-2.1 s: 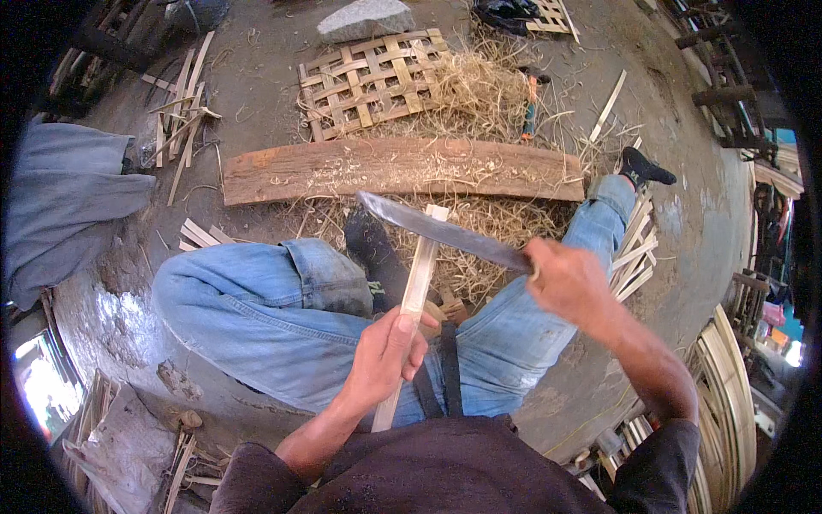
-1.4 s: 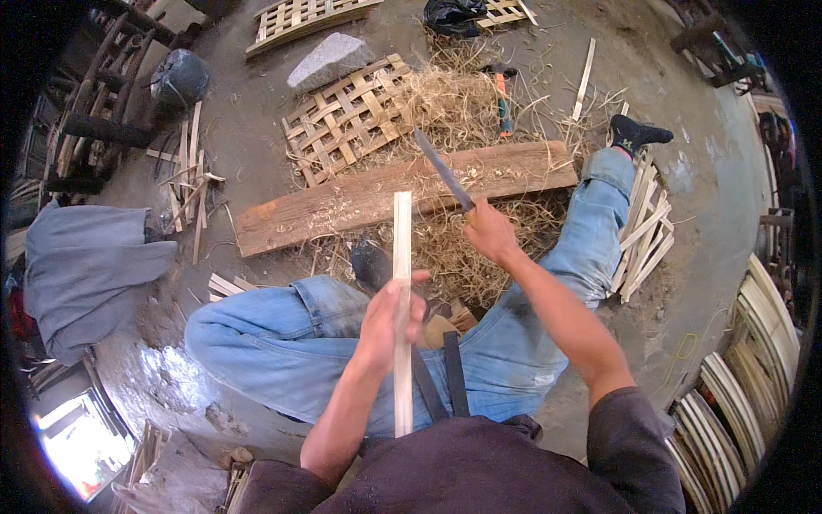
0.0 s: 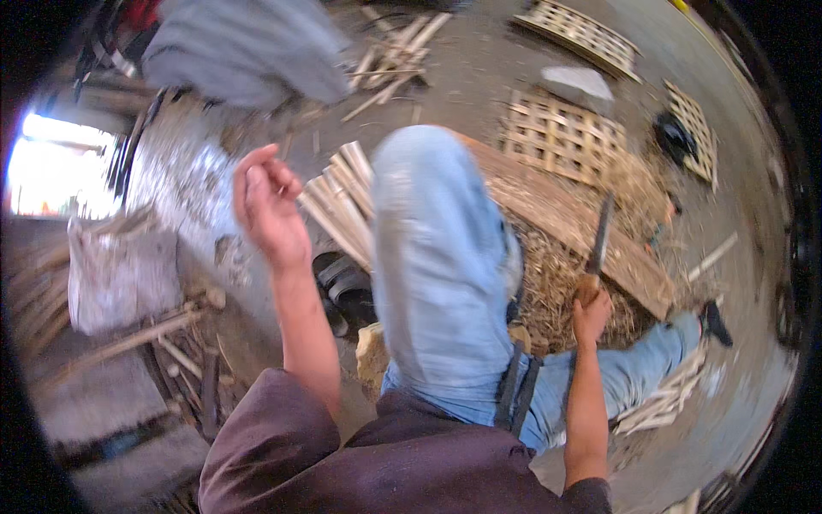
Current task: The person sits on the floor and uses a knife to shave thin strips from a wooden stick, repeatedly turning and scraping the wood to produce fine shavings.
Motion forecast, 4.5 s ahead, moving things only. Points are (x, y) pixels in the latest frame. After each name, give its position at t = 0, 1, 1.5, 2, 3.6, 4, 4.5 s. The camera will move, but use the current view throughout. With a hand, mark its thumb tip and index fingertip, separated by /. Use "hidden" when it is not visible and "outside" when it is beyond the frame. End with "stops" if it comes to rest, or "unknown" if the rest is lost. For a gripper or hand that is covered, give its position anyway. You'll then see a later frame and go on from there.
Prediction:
knife with wooden handle: (597, 254) (594, 257) (593, 256) hidden (551, 277) (538, 229) (509, 214)
flat bamboo strip: hidden hidden (364, 200) (335, 146) (551, 182) (562, 186) (539, 190)
left hand: (261, 165)/(280, 149) (393, 214)/(378, 208) (379, 210)/(377, 209) (330, 156)/(368, 141) (547, 154)/(557, 155) (541, 149)/(547, 157) (504, 143)/(509, 167)
right hand: (577, 300)/(596, 290) (575, 300)/(586, 295) (573, 302)/(586, 295) (574, 301)/(583, 293) (543, 292)/(552, 287) (527, 269)/(541, 258) (502, 251)/(512, 254)

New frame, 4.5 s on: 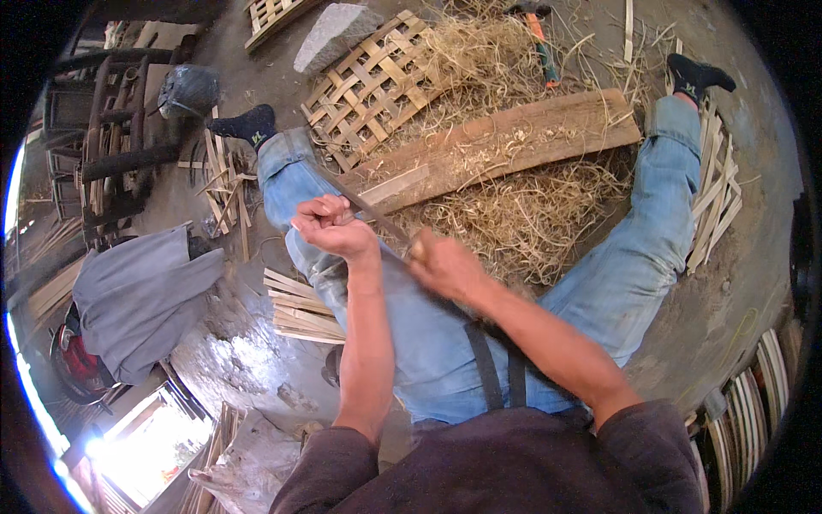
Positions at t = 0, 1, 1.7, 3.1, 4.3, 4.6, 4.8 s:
knife with wooden handle: (385, 224) (458, 209) (387, 236) (467, 220) (389, 246) stops
flat bamboo strip: (367, 199) (373, 201) (367, 203) (341, 204) (364, 201) stops
left hand: (290, 219)/(323, 217) (307, 216)/(335, 218) (305, 215)/(304, 215) (283, 219)/(276, 218) (297, 216)/(301, 214) (299, 207)/(302, 207) (304, 210)/(304, 211)
right hand: (408, 262)/(425, 247) (469, 243)/(483, 235) (421, 274)/(432, 256) (469, 245)/(483, 239) (420, 287)/(434, 270) (424, 282)/(436, 262) (428, 286)/(442, 266)

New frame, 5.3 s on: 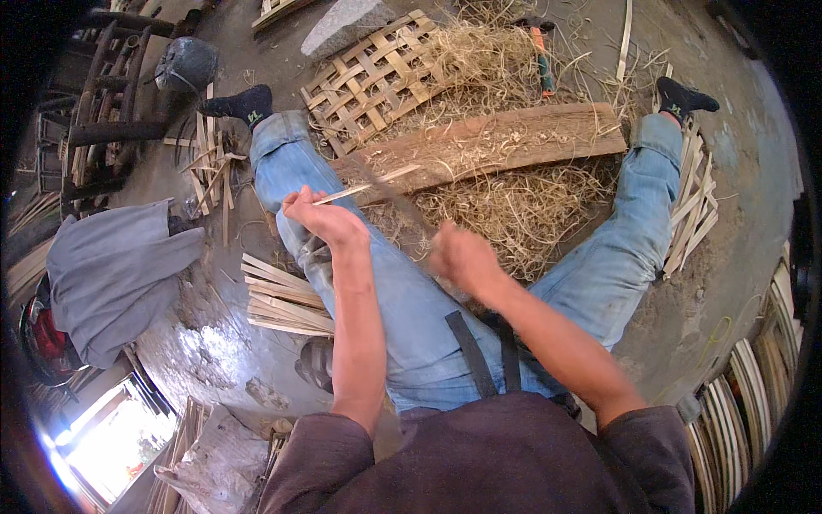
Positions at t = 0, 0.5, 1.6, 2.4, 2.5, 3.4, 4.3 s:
knife with wooden handle: (414, 216) (442, 209) (441, 201) (374, 226) (412, 213) (434, 204) (473, 202)
left hand: (299, 194)/(297, 193) (287, 199)/(288, 199) (296, 193)/(312, 198) (291, 187)/(292, 192) (291, 191)/(292, 197) (271, 199)/(286, 208) (273, 211)/(282, 222)
right hand: (436, 255)/(451, 242) (461, 244)/(474, 231) (449, 235)/(465, 229) (398, 260)/(414, 247) (419, 240)/(436, 235) (446, 242)/(462, 232) (456, 219)/(473, 213)

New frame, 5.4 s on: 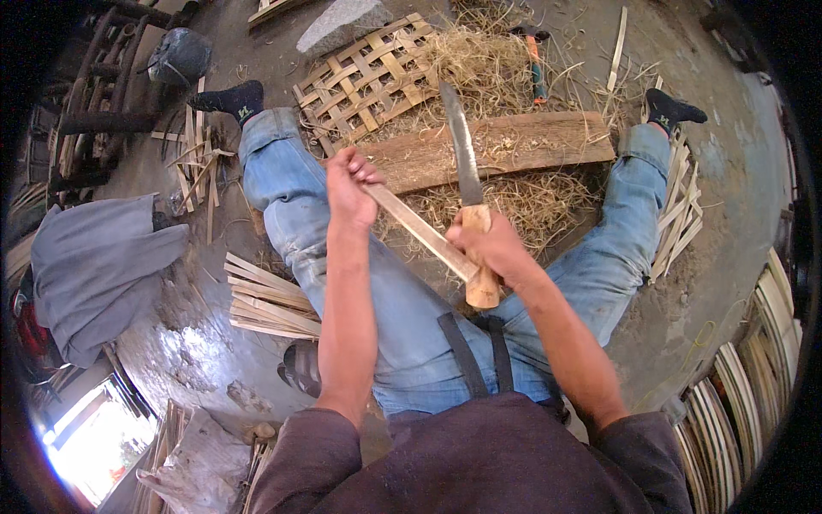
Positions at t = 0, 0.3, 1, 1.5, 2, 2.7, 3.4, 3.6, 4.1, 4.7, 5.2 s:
knife with wooden handle: (470, 189) (478, 187) (463, 201) (417, 207) (429, 203) (449, 202) (389, 227) (400, 216) (410, 211) (450, 204) (424, 204)
flat bamboo strip: (411, 224) (431, 200) (369, 165) (367, 172) (367, 181) (362, 191) (367, 176) (366, 181) (361, 177) (353, 180) (364, 192)
left hand: (344, 150)/(349, 155) (394, 189)/(380, 162) (309, 152)/(329, 147) (325, 168)/(319, 156) (322, 183)/(322, 180) (316, 201)/(311, 182) (314, 180)/(313, 180) (312, 179)/(312, 180) (304, 186)/(302, 187) (298, 181)/(297, 182) (304, 194)/(310, 187)
right hand: (448, 232)/(454, 227) (446, 220)/(449, 215) (448, 234)/(468, 229) (430, 253)/(442, 234) (438, 236)/(446, 222) (466, 238)/(478, 221) (409, 259)/(423, 246) (418, 254)/(429, 242) (427, 249)/(439, 237) (469, 239)/(479, 224) (435, 243)/(447, 228)

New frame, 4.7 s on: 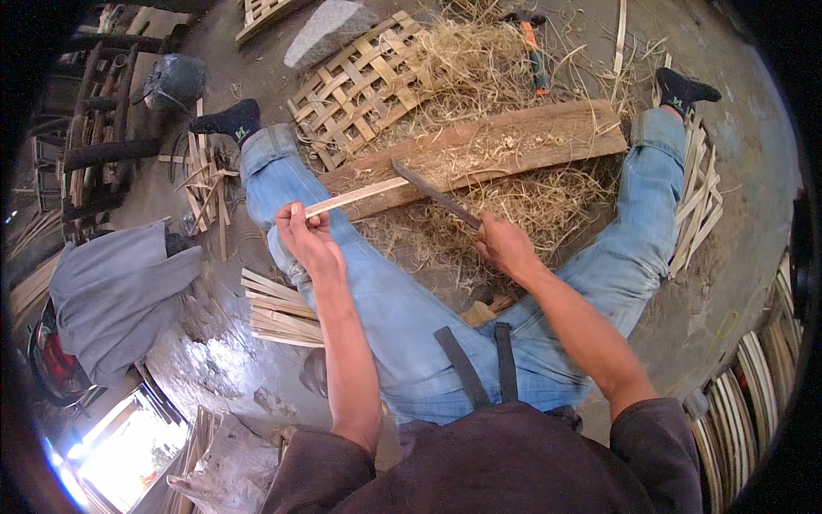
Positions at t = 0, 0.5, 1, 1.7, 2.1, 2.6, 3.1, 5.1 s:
knife with wooden handle: (455, 208) (427, 212) (436, 212) (418, 222) (411, 223) (375, 239) (405, 222) (428, 223)
flat bamboo strip: (349, 198) (358, 212) (375, 216) (361, 207) (347, 212) (348, 208) (350, 211) (351, 230)
left hand: (294, 205)/(294, 205) (298, 220)/(303, 213) (330, 235)/(341, 236) (305, 224)/(320, 221) (297, 228)/(289, 217) (297, 220)/(291, 216) (295, 227)/(293, 224) (276, 253)/(290, 250)
right hand: (477, 244)/(486, 227) (441, 251)/(452, 235) (457, 254)/(464, 239) (437, 260)/(446, 249) (430, 262)/(441, 247) (402, 269)/(416, 254) (425, 253)/(434, 239) (440, 261)/(451, 247)

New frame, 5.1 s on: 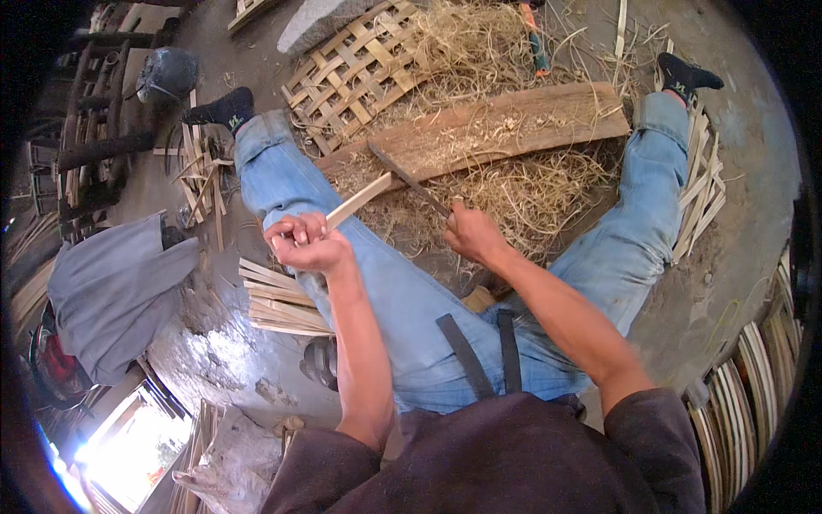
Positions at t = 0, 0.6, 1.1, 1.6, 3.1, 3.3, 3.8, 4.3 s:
knife with wooden handle: (429, 199) (472, 173) (486, 201) (466, 227) (538, 194) (503, 254) (495, 183) (498, 157)
flat bamboo strip: (349, 207) (367, 207) (391, 270) (439, 301) (450, 308) (444, 328) (447, 302) (476, 261)
left hand: (272, 232)/(286, 228) (276, 236)/(292, 239) (295, 306)/(320, 303) (445, 271)/(462, 277) (458, 291)/(463, 298) (450, 290)/(471, 306) (437, 262)/(465, 256) (468, 215)/(478, 193)
right hand: (441, 238)/(453, 224) (453, 192)/(466, 190) (468, 225)/(481, 215) (483, 255)/(488, 219) (569, 248)/(573, 233) (563, 265)/(566, 248) (534, 210)/(541, 194) (481, 294)/(476, 283)

